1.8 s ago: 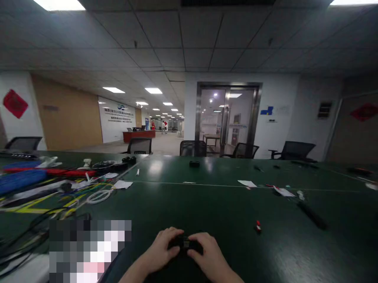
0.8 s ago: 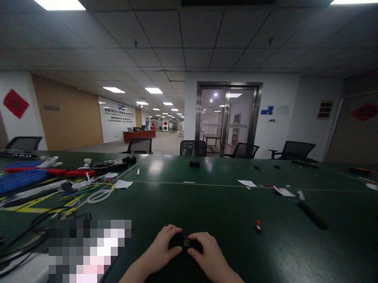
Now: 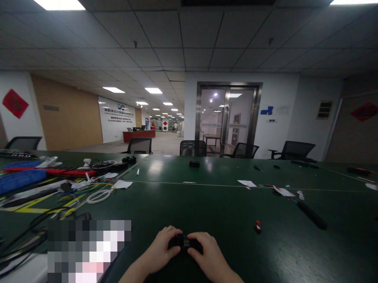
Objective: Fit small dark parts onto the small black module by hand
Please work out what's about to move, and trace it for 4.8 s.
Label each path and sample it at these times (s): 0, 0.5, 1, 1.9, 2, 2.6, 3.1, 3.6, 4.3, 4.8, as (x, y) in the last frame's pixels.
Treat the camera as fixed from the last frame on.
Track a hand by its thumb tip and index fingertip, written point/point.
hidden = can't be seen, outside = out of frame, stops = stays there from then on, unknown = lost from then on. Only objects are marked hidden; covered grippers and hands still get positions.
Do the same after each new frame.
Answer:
small dark square part: (187, 243) (187, 245) (188, 246) (188, 246) (187, 245) (191, 236) (197, 228) (203, 223) (209, 221) (212, 219)
right hand: (191, 251)/(187, 239) (191, 253)/(186, 244) (190, 253)/(186, 245) (190, 251)/(185, 244) (190, 251)/(186, 244) (194, 242)/(190, 234) (199, 234)/(196, 225) (204, 228)/(202, 220) (210, 224)/(208, 217) (213, 223)/(211, 216)

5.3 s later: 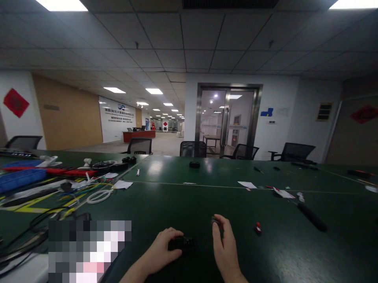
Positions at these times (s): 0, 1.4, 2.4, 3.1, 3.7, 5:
small dark square part: (214, 220) (213, 221) (212, 222) (211, 220) (211, 221) (188, 243)
right hand: (215, 224)/(214, 216) (213, 225)/(212, 218) (212, 224)/(211, 218) (210, 224)/(210, 218) (210, 225)/(210, 218) (191, 248)/(185, 243)

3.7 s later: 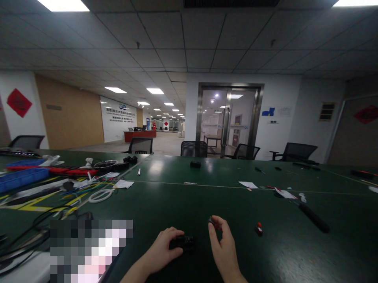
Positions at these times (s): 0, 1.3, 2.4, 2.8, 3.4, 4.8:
small dark square part: (211, 221) (189, 243) (189, 247) stops
right hand: (210, 225)/(211, 218) (192, 248)/(186, 242) (191, 254)/(186, 245) (192, 253)/(185, 246) (194, 255)/(188, 237) (191, 254)/(187, 247)

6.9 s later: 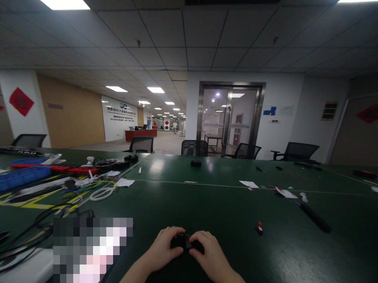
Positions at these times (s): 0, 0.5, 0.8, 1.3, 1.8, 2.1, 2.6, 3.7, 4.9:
small dark square part: (189, 244) (190, 246) (190, 242) (195, 233) (201, 226) (205, 223) (211, 221) (214, 220) (214, 219)
right hand: (194, 251)/(189, 244) (193, 254)/(190, 247) (193, 250)/(189, 243) (197, 238)/(194, 230) (201, 232)/(200, 223) (205, 229)/(204, 220) (211, 225)/(211, 215) (215, 223)/(214, 214) (214, 222)/(213, 216)

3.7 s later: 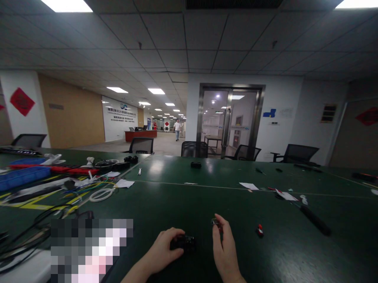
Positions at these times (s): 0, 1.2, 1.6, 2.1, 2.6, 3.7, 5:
small dark square part: (214, 222) (215, 221) (213, 221) (212, 221) (211, 221) (190, 246) (190, 245)
right hand: (215, 225)/(214, 216) (214, 224)/(214, 218) (213, 225)/(212, 218) (211, 225)/(212, 217) (210, 226)/(210, 219) (191, 253)/(188, 245) (194, 255)/(188, 239)

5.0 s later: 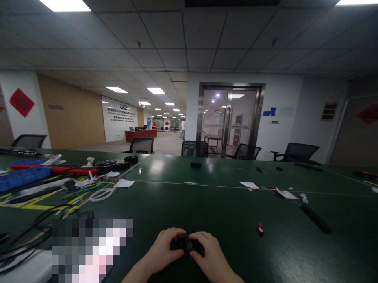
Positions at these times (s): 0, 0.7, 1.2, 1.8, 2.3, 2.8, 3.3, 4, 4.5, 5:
right hand: (194, 254)/(188, 238) (195, 255)/(188, 240) (194, 254)/(189, 240) (194, 253)/(188, 240) (193, 253)/(188, 240) (193, 252)/(188, 239) (196, 248)/(189, 237) (193, 254)/(189, 245) (192, 253)/(189, 247) (195, 245)/(191, 237)

